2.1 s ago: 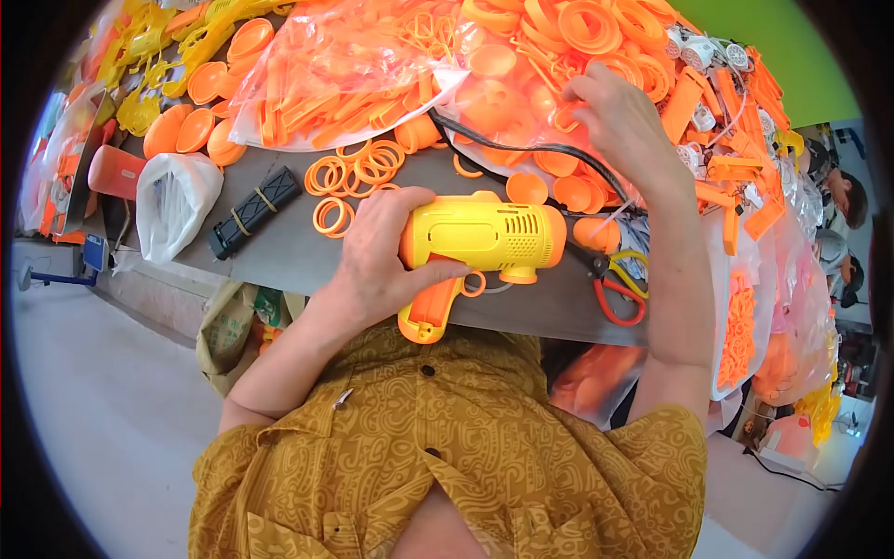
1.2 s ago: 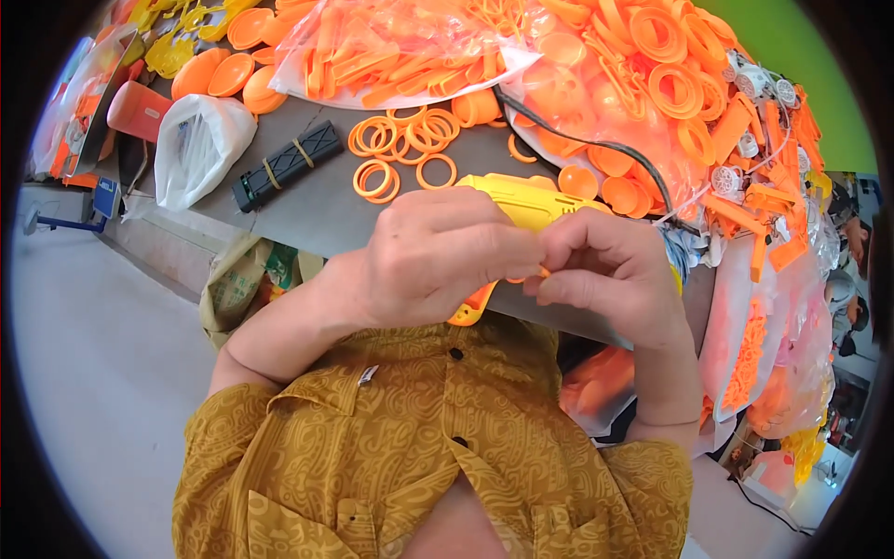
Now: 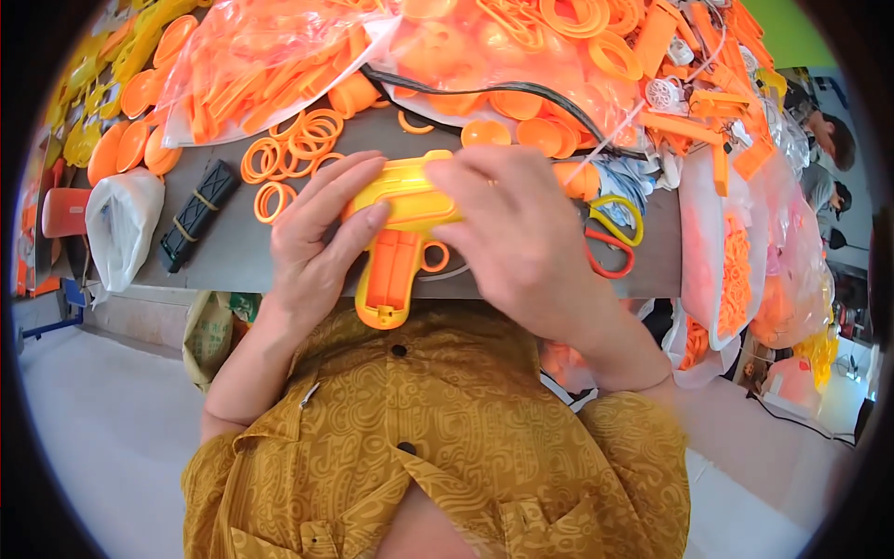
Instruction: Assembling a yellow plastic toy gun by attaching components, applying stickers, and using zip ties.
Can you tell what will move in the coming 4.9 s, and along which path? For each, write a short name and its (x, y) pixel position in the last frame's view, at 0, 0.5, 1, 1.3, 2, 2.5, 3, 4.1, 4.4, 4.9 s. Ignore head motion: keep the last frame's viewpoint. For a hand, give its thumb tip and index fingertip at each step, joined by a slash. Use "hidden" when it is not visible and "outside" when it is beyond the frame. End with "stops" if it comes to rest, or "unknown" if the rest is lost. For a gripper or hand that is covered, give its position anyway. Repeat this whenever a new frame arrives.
yellow and orange toy gun: (422, 200) (431, 203) (449, 197) (449, 197) (449, 197) (443, 195) (439, 197) stops
orange oval trim ring: (416, 207) (413, 204) (413, 204) (413, 204) (413, 204) (429, 202) stops
blue oval logo sticker: hidden hidden hidden (584, 179) (446, 269) (449, 202) (436, 204) (433, 203) stops
left hand: (381, 212)/(375, 164) (364, 211)/(352, 154) (372, 215)/(359, 153) (465, 239)/(469, 188) (415, 271)/(406, 265) (374, 251)/(392, 210) (383, 251)/(392, 213) (383, 250)/(395, 215) (381, 250)/(394, 214) (377, 251)/(399, 209)
right hand: (469, 221)/(454, 178) (604, 190)/(617, 188) (628, 186)/(631, 184) (594, 187)/(583, 195) (468, 277)/(465, 254) (472, 208)/(426, 143) (460, 212)/(404, 142) (431, 222)/(419, 152) (423, 214)/(408, 160) (427, 220)/(405, 169)

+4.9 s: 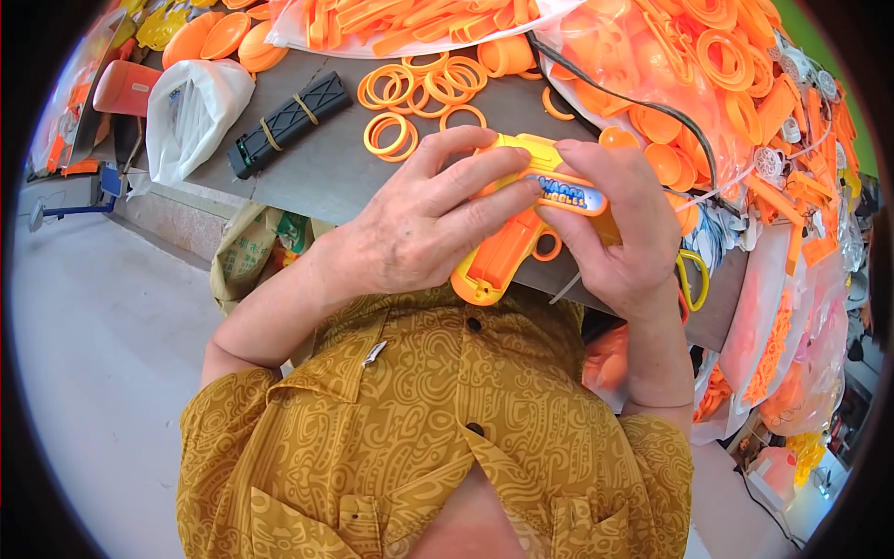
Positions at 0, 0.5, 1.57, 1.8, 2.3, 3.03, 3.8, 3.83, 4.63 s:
yellow and orange toy gun: (552, 182) (550, 182) (553, 185) (555, 187) (555, 190) (607, 221) (566, 209) (567, 207) (557, 203)
orange oval trim ring: (564, 193) (564, 193) (564, 194) (561, 194) (558, 198) (563, 203) hidden hidden (608, 198)
left hand: (488, 218)/(536, 185) (488, 218)/(536, 185) (488, 221)/(537, 190) (487, 218)/(537, 194) (487, 219)/(534, 196) (533, 231)/(556, 143) (536, 239)/(575, 183) (535, 239)/(575, 184) (536, 240)/(566, 180)
right hand: (554, 206)/(565, 149) (549, 204)/(566, 153) (581, 216)/(609, 162) (589, 221)/(604, 186) (578, 235)/(600, 184) (696, 304)/(719, 201) (703, 64)/(709, 59) (692, 57)/(698, 54) (626, 246)/(629, 211)

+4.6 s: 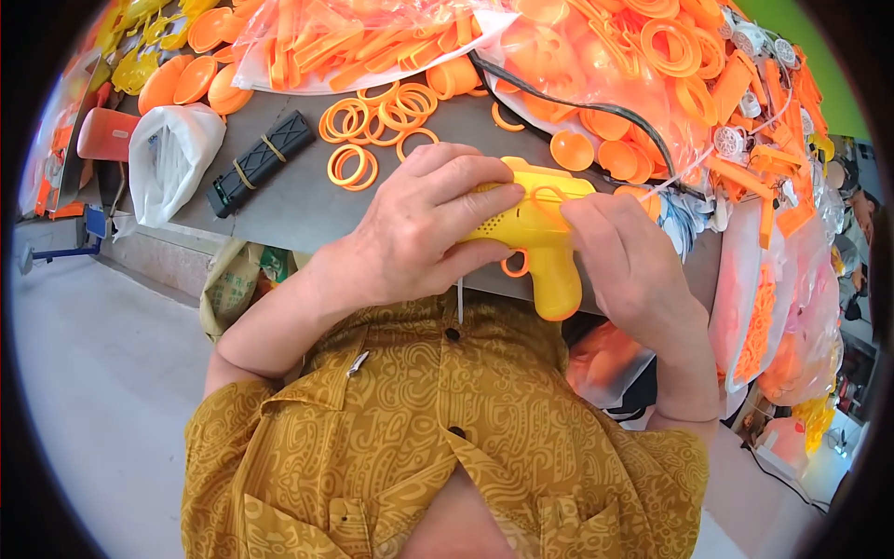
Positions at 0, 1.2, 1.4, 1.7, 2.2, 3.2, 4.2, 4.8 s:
orange oval trim ring: (562, 201) (539, 224) (538, 221) (545, 223) stops
orange oval trim ring: (562, 201) (539, 224) (538, 221) (545, 223) stops
blue oval logo sticker: hidden hidden hidden hidden hidden hidden (658, 271) (577, 259)
left hand: (496, 249)/(516, 190) (485, 255)/(520, 192) (482, 253)/(516, 181) (490, 264)/(526, 193) (490, 263)/(527, 202) (537, 275)/(586, 211) (567, 283)/(601, 232) (559, 238)/(569, 177)
right hand: (584, 244)/(581, 211) (699, 228)/(705, 217) (682, 243)/(689, 234) (667, 234)/(673, 225) (668, 232)/(676, 222) (693, 223)/(696, 207) (689, 269)/(700, 261) (584, 298)/(596, 291)

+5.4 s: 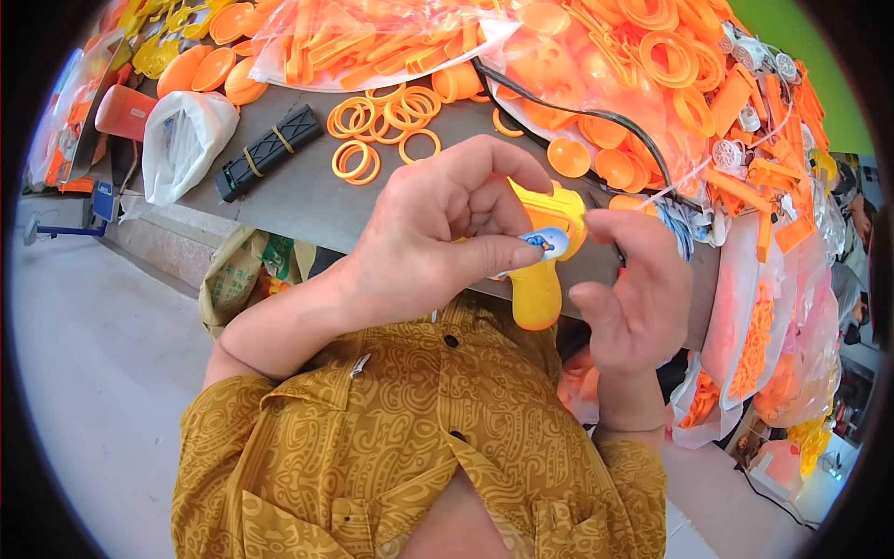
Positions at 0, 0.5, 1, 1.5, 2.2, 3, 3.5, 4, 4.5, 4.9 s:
yellow and orange toy gun: (517, 217) (517, 217) (517, 217) (502, 220) (498, 221) (498, 215) (504, 212) (497, 211) (363, 316) (247, 323)
orange oval trim ring: (548, 219) (548, 219) (548, 219) (541, 223) (540, 222) (541, 222) (537, 221) (532, 216) (367, 353) (242, 309)
orange oval trim ring: (548, 219) (548, 219) (548, 219) (541, 223) (540, 222) (541, 222) (537, 221) (532, 216) (367, 353) hidden
blue oval logo sticker: (545, 243) (534, 267) (620, 220) (550, 223) (539, 222) (540, 222) (537, 220) (531, 216) (363, 355) hidden
left hand: (531, 254)/(540, 184) (538, 293)/(555, 205) (492, 231)/(513, 165) (467, 253)/(509, 222) (467, 256)/(511, 191) (467, 251)/(519, 226) (458, 247)/(516, 225) (471, 242)/(524, 176) (362, 364)/(360, 263) (253, 319)/(249, 306)
right hand: (550, 296)/(595, 244) (528, 302)/(540, 276) (608, 239)/(636, 209) (561, 245)/(582, 210) (549, 243)/(583, 188) (548, 239)/(576, 183) (572, 217)/(566, 185) (568, 216)/(567, 171) (383, 348)/(358, 261) (399, 314)/(361, 269)

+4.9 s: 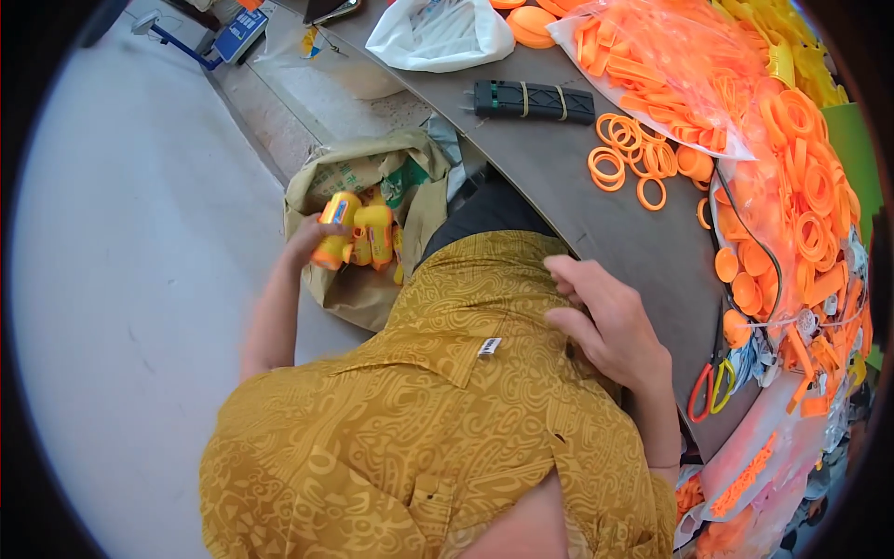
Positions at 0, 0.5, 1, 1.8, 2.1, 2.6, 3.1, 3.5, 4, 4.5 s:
yellow toy gun half shell: hidden hidden (791, 68) (703, 76) (691, 274) (671, 262) (693, 264) (694, 264) (690, 253) (690, 253)
left hand: (346, 227)/(344, 214) (350, 98)/(341, 79) (607, 264)/(624, 251) (706, 128)/(670, 45) (702, 231)/(706, 229) (681, 225)/(703, 226) (704, 229)/(718, 214) (698, 232)/(715, 223) (826, 191)/(842, 162) unknown
right hand: (557, 311)/(556, 257) (652, 338)/(664, 281) (790, 59)/(794, 54) (676, 159)/(708, 154) (685, 344)/(715, 312) (864, 301)/(866, 304) (851, 271)/(858, 265) (847, 263)/(852, 240) unknown

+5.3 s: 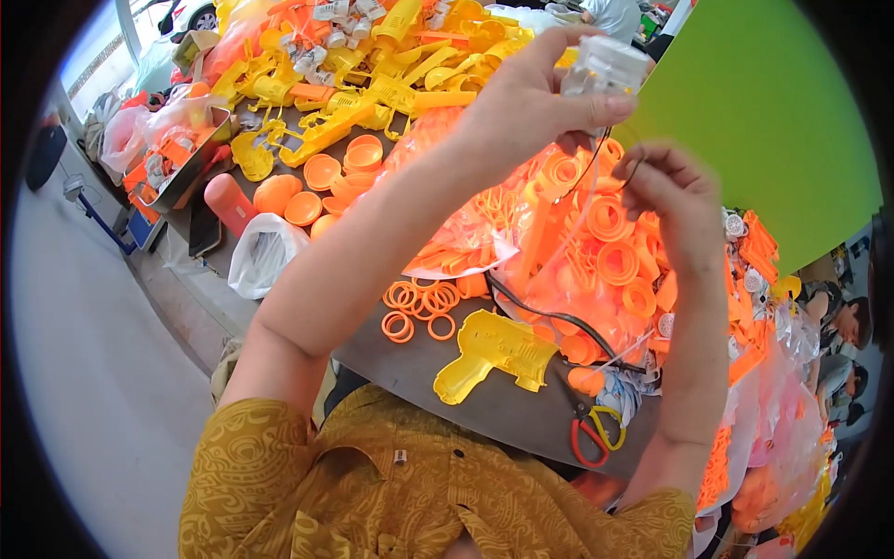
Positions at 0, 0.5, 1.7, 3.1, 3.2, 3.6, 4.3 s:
white wired motor assembly: (603, 80) (633, 101) (598, 189) (534, 320) stops
left hand: (626, 102)/(603, 66) (644, 145)/(644, 106) (609, 217)/(609, 195) (536, 358)/(530, 340) (536, 355)/(533, 332) (539, 349)/(530, 328) (540, 348)/(532, 325)
right hand: (631, 162)/(624, 151) (670, 154)/(650, 134) (620, 223)/(614, 202) (520, 363)/(520, 367) (530, 357)/(531, 365) stops

